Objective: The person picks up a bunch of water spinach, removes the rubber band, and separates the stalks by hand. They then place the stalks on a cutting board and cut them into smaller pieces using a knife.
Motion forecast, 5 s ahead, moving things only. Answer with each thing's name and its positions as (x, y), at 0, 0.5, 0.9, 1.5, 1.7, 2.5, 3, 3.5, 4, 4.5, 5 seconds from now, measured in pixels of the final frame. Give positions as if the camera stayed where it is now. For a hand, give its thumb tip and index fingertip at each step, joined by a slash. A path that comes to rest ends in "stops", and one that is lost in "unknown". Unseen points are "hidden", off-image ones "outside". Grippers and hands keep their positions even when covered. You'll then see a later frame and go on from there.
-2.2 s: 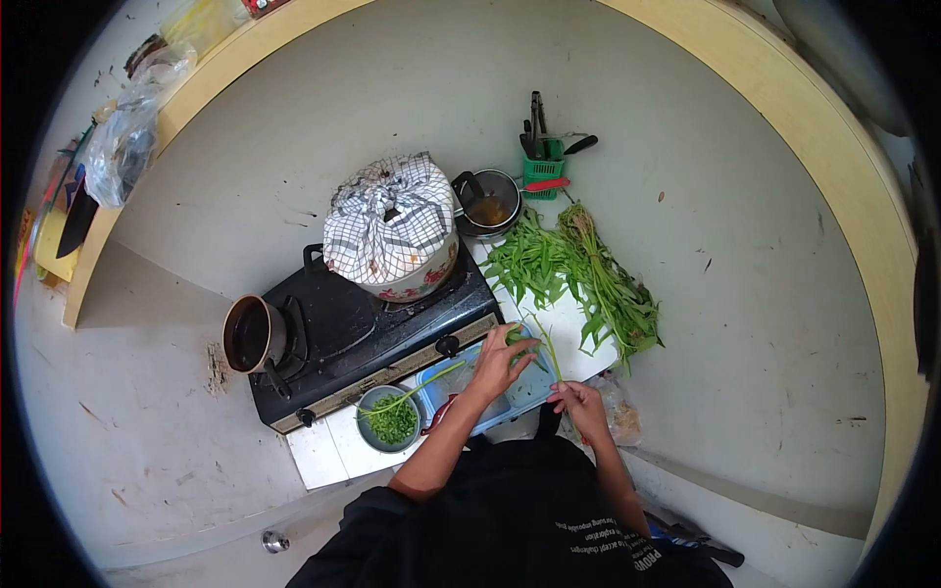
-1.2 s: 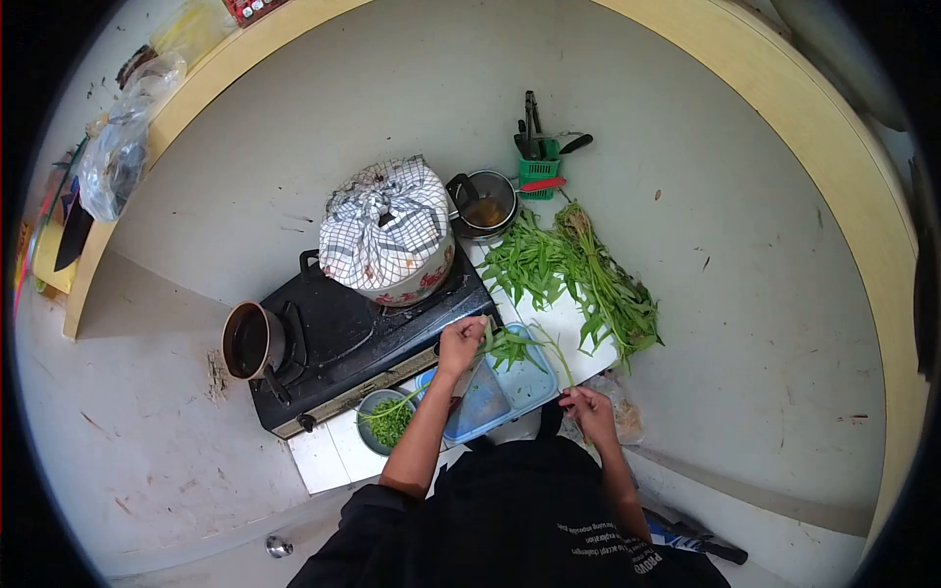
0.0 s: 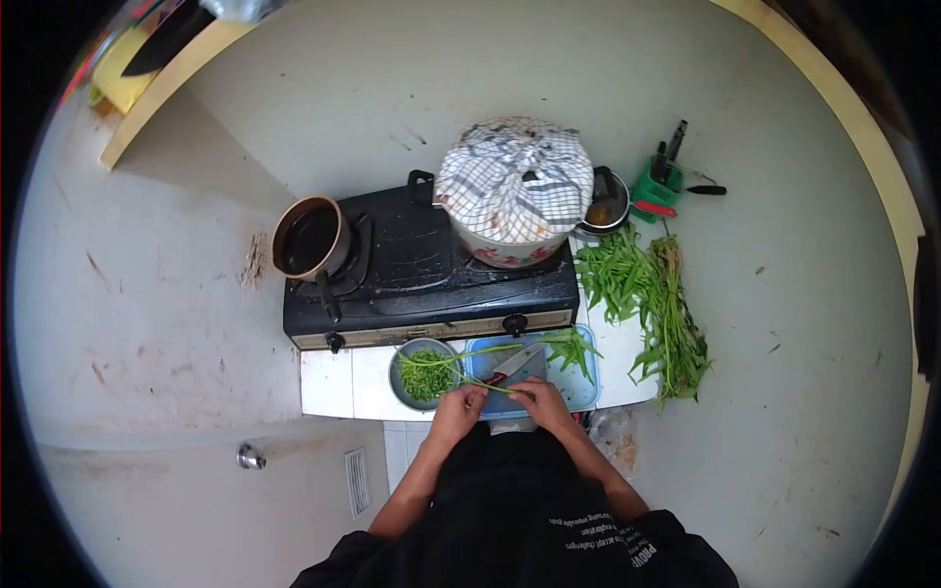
red-handled kitchen knife: (509, 367) (509, 367) (504, 368) (519, 371) (534, 385) (560, 409) (544, 411) (535, 409) (535, 414) (543, 415) (549, 407)
thin water spinach stalk: (487, 385) (473, 374) (467, 369) (474, 374) (489, 378) (529, 387) (531, 384) (533, 384) (532, 389) (522, 379) (530, 379)
left hand: (485, 394)/(485, 396) (456, 386)/(453, 382) (442, 382)/(443, 381) (445, 384)/(451, 378) (461, 391)/(466, 386) (514, 392)/(513, 387) (515, 393)/(516, 388) (514, 394)/(515, 390) (514, 393)/(515, 389) (515, 388)/(514, 382) (528, 385)/(530, 369)
right hand: (513, 397)/(511, 387) (508, 371)/(517, 368) (470, 388)/(483, 412) (502, 401)/(501, 412) (521, 418)/(520, 428) (554, 447)/(562, 435) (539, 437)/(545, 438) (533, 437)/(540, 437) (535, 440)/(542, 441) (541, 440)/(549, 441) (545, 433)/(552, 433)

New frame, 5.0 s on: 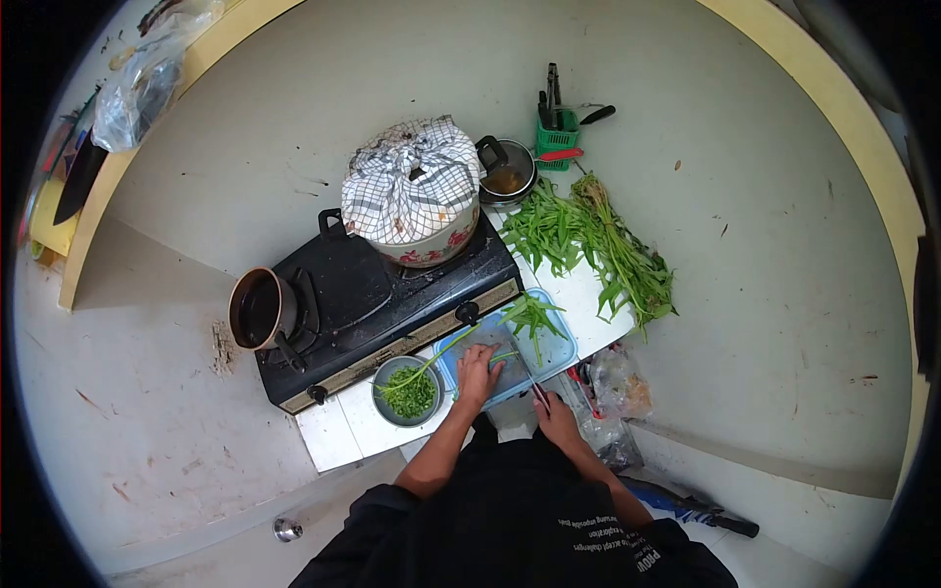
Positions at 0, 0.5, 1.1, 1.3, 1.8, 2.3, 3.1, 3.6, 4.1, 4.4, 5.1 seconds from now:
red-handled kitchen knife: (531, 376) (529, 374) (508, 384) (509, 384) (503, 376) (521, 387) (566, 373) (578, 371) (583, 374) (579, 373) (555, 371)
thin water spinach stalk: (501, 357) (492, 360) (497, 352) (497, 352) (495, 354) (484, 356) (519, 345) (536, 343) (560, 353) (552, 358) (552, 358)
long water spinach stalk: (437, 356) (437, 356) (437, 356) (437, 356) (437, 356) (437, 356) (437, 356) (437, 356) (437, 356) (437, 356) (461, 349)
left hand: (502, 364)/(498, 348) (474, 374)/(472, 368) (479, 368)/(478, 365) (479, 369)/(478, 365) (478, 369)/(478, 366) (480, 364)/(479, 360) (518, 354)/(506, 345) (541, 344)/(535, 338) (563, 353)/(563, 347) (537, 337)/(535, 334) (462, 352)/(461, 349)
right hand: (536, 401)/(545, 399) (535, 397)/(544, 396) (519, 406)/(526, 402) (520, 406)/(526, 403) (512, 398)/(521, 396) (532, 412)/(541, 411) (568, 404)/(573, 401) (577, 398)/(581, 397) (581, 399)/(586, 398) (576, 399)/(582, 397) (558, 397)/(564, 396)

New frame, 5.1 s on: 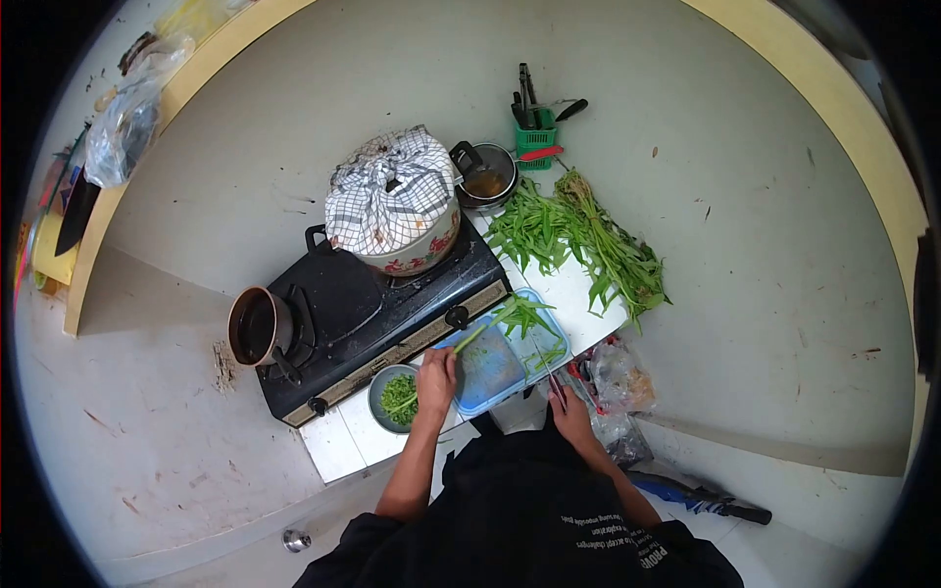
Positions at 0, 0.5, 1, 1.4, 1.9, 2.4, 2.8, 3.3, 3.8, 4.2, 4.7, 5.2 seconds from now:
red-handled kitchen knife: (547, 369) (516, 388) (513, 392) (509, 394) (507, 393) (509, 393) (513, 387) (534, 379) (544, 374) (556, 367) (527, 376) (511, 388)
long water spinach stalk: (453, 353) (483, 377) (482, 376) (479, 379) (478, 379) (477, 377) (457, 375) (460, 382) (466, 376) (466, 376) (463, 372) (469, 363)
left hand: (452, 355)/(451, 353) (482, 379)/(481, 376) (482, 378)/(482, 376) (483, 380)/(482, 376) (483, 380)/(482, 376) (482, 379)/(481, 376) (476, 360)/(474, 357) (499, 355)/(495, 347) (514, 351)/(511, 346) (540, 357)/(538, 348) (463, 382)/(457, 368) (465, 374)/(466, 367)
right hand: (552, 395)/(558, 393) (530, 411)/(539, 408) (525, 416)/(534, 411) (524, 419)/(533, 415) (518, 415)/(527, 413) (520, 417)/(529, 414) (525, 412)/(533, 410) (541, 406)/(548, 405) (550, 399)/(556, 397) (557, 391)/(562, 390) (534, 398)/(541, 395) (523, 409)/(533, 407)

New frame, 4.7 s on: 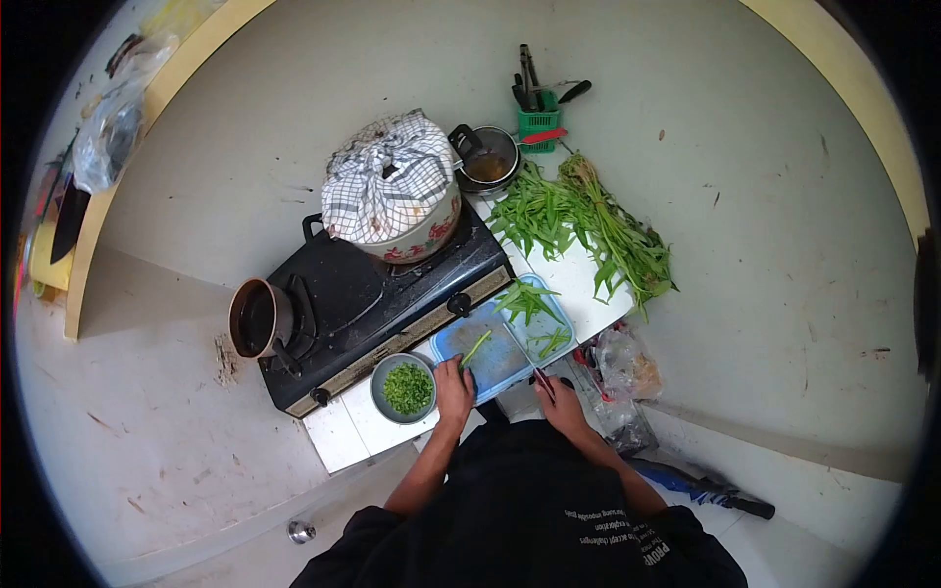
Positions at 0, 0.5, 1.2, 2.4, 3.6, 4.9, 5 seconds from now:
red-handled kitchen knife: (531, 365) (515, 377) (514, 377) (513, 377) (512, 375) (502, 384) (502, 385)
long water spinach stalk: (465, 362) (471, 353) (486, 359) (487, 360) (476, 370) (469, 354) (469, 354)
left hand: (466, 371)/(460, 356) (468, 363)/(468, 355) (479, 364)/(476, 355) (479, 369)/(483, 362) (464, 360)/(460, 357) (468, 366)/(472, 365) (469, 366)/(474, 366)
right hand: (538, 388)/(545, 385) (527, 399)/(537, 396) (528, 399)/(537, 395) (528, 399)/(537, 397) (523, 395)/(532, 392) (517, 405)/(524, 398) (517, 405)/(523, 397)

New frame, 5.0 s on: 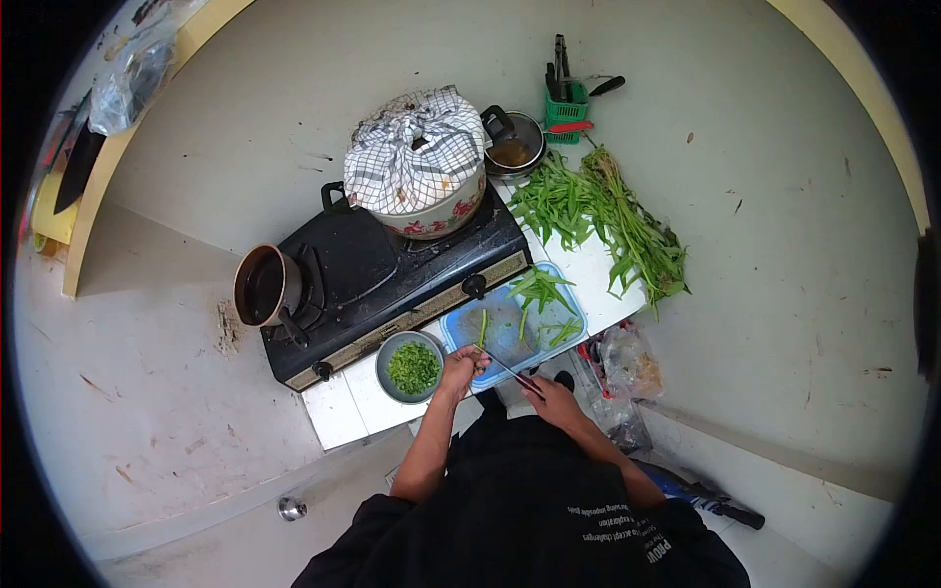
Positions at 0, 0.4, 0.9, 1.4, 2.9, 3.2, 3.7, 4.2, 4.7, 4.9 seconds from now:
red-handled kitchen knife: (512, 370) (520, 362) (519, 368) (515, 371) (511, 368) (511, 368) (513, 371) (513, 370) (532, 357) (536, 352)
left hand: (478, 350)/(483, 350) (481, 356)/(486, 354) (482, 356)/(480, 350) (485, 356)/(482, 355) (487, 358)/(484, 357) (487, 358)/(484, 357) (487, 357)/(484, 357) (486, 357)/(483, 355) (488, 332)/(487, 319) (506, 354)/(509, 339)
right hand: (525, 392)/(531, 385) (534, 383)/(542, 377) (533, 387)/(542, 384) (527, 393)/(536, 390) (519, 389)/(530, 387) (521, 391)/(532, 390) (522, 392)/(533, 392) (523, 392)/(533, 392) (538, 380)/(546, 380) (543, 377)/(550, 376)

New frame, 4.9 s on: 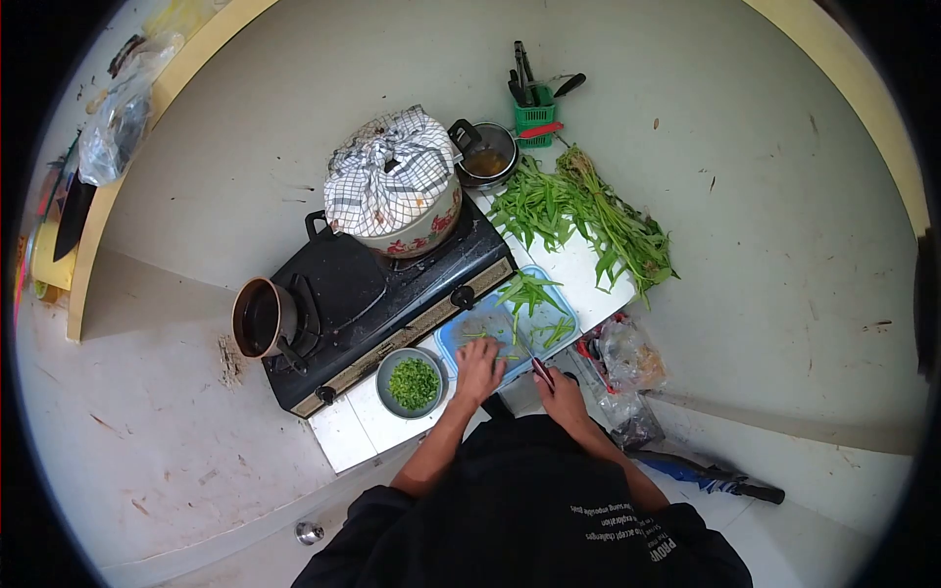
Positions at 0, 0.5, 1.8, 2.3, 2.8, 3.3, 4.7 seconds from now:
red-handled kitchen knife: (529, 354) (525, 353) (485, 344) (467, 368) (472, 373) (469, 369) (475, 375)
long water spinach stalk: (491, 348) (476, 340) (471, 342) stops
left hand: (501, 359)/(501, 345) (486, 355)/(485, 347) (494, 372)/(496, 366) (483, 390)/(482, 389) (480, 396)/(489, 400) (474, 391)/(489, 395) (479, 390)/(482, 401)
right hand: (538, 379)/(546, 377) (533, 376)/(540, 373) (493, 373)/(496, 360) (506, 385)/(488, 355) (481, 346)/(474, 340) stops

